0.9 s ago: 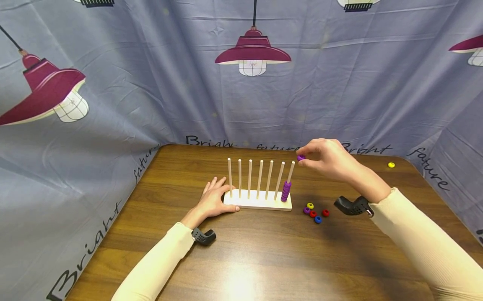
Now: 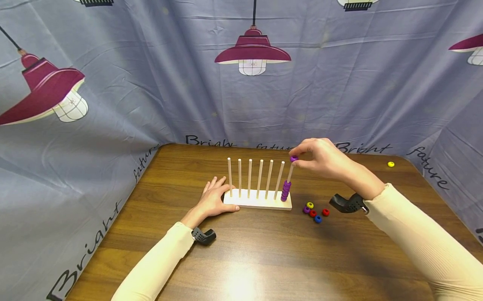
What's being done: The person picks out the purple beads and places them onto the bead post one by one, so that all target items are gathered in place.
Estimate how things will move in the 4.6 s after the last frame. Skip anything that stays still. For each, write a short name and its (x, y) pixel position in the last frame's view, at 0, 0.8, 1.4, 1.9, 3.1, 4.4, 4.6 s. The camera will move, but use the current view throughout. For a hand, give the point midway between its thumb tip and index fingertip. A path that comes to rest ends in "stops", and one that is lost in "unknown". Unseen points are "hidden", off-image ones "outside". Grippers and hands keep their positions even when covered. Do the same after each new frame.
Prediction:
purple bead: (294, 159) (289, 179) stops
right hand: (297, 161) (300, 160) (313, 165) (320, 180) (313, 211) (313, 207) (313, 203)

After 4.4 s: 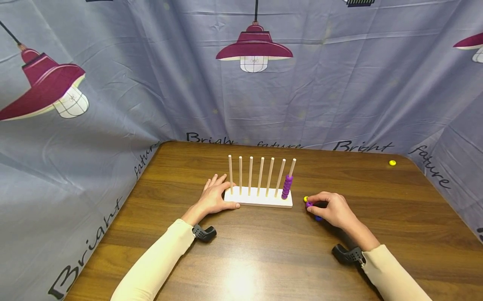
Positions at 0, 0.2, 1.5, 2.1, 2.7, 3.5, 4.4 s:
purple bead: (309, 205) (311, 201) (309, 168) (304, 157) (297, 155) (291, 173) (291, 173)
right hand: (313, 206) (314, 201) (313, 169) (308, 158) (301, 157) (298, 160) (305, 161)

